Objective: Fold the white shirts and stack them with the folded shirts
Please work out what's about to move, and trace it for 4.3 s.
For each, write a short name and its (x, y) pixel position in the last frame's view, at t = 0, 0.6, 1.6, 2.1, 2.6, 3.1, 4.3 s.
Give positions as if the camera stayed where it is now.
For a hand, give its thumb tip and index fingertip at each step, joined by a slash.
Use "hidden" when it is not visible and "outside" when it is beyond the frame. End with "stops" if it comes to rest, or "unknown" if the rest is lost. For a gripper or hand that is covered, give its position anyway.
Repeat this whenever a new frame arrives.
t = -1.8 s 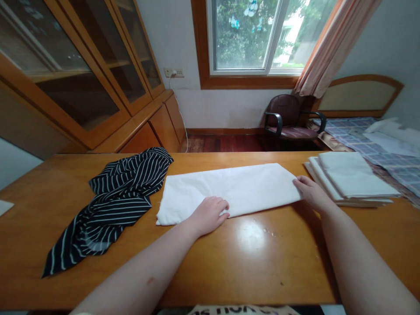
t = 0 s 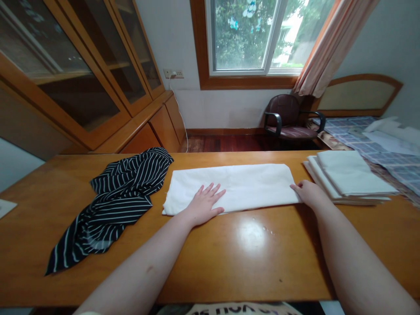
left hand: (223, 210)/(225, 191) (221, 209)/(224, 191) (219, 207)/(222, 189) (180, 184)/(169, 182) (171, 183)/(170, 183) (207, 179)/(205, 166) (192, 174)/(183, 166)
right hand: (291, 185)/(296, 190) (293, 179)/(295, 185) (267, 190)/(268, 177) (267, 191)/(267, 178) (270, 189)/(274, 177) (248, 190)/(250, 171) (261, 169)/(273, 161)

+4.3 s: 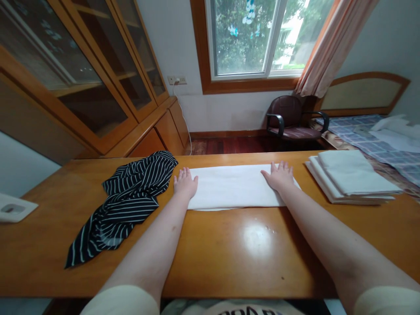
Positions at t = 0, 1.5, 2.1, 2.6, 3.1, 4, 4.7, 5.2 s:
white shirt: (234, 186) (237, 184) (238, 188) (238, 187) (238, 187) (247, 183) (258, 185) (254, 195)
left hand: (196, 176)/(187, 168) (257, 200)/(250, 183) (191, 206)/(176, 196) (179, 196)/(166, 190) (181, 194)/(180, 192) (228, 186)/(226, 174) (230, 204)/(237, 194) (247, 237)/(241, 226)

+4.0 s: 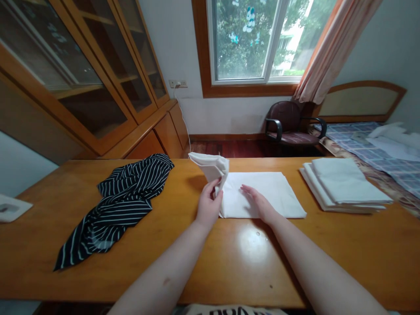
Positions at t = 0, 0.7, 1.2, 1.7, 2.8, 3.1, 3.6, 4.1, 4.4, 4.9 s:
white shirt: (240, 189) (251, 191) (247, 200) (247, 204) (237, 202) (235, 203) (233, 191) (232, 192) (232, 193) (233, 189)
left hand: (221, 191)/(219, 179) (223, 209)/(230, 200) (238, 244)/(232, 232) (217, 194)/(218, 192) (219, 211)/(223, 203) (214, 234)/(224, 219) (217, 202)/(221, 203) (215, 200)/(216, 202) (217, 208)/(216, 197) (219, 214)/(217, 191)
right hand: (253, 192)/(241, 184) (255, 187)/(253, 190) (252, 197)/(257, 203) (249, 208)/(258, 204) (252, 192)/(254, 189) (252, 214)/(251, 210) (250, 196)/(252, 200) (250, 206)/(246, 204) (246, 205)/(243, 198) (247, 205)/(242, 198)

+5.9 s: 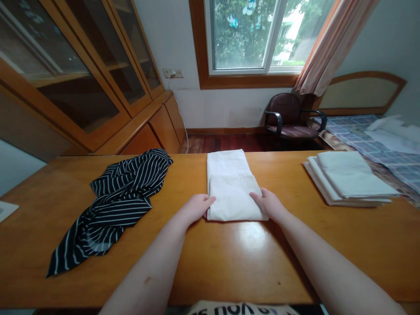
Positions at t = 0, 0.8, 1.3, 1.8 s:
left hand: (217, 199)/(213, 208) (211, 189)/(206, 178) (222, 198)/(225, 187) (231, 215)/(230, 190)
right hand: (251, 193)/(251, 194) (249, 194)/(246, 200) (254, 191)/(251, 188) (239, 209)/(241, 188)

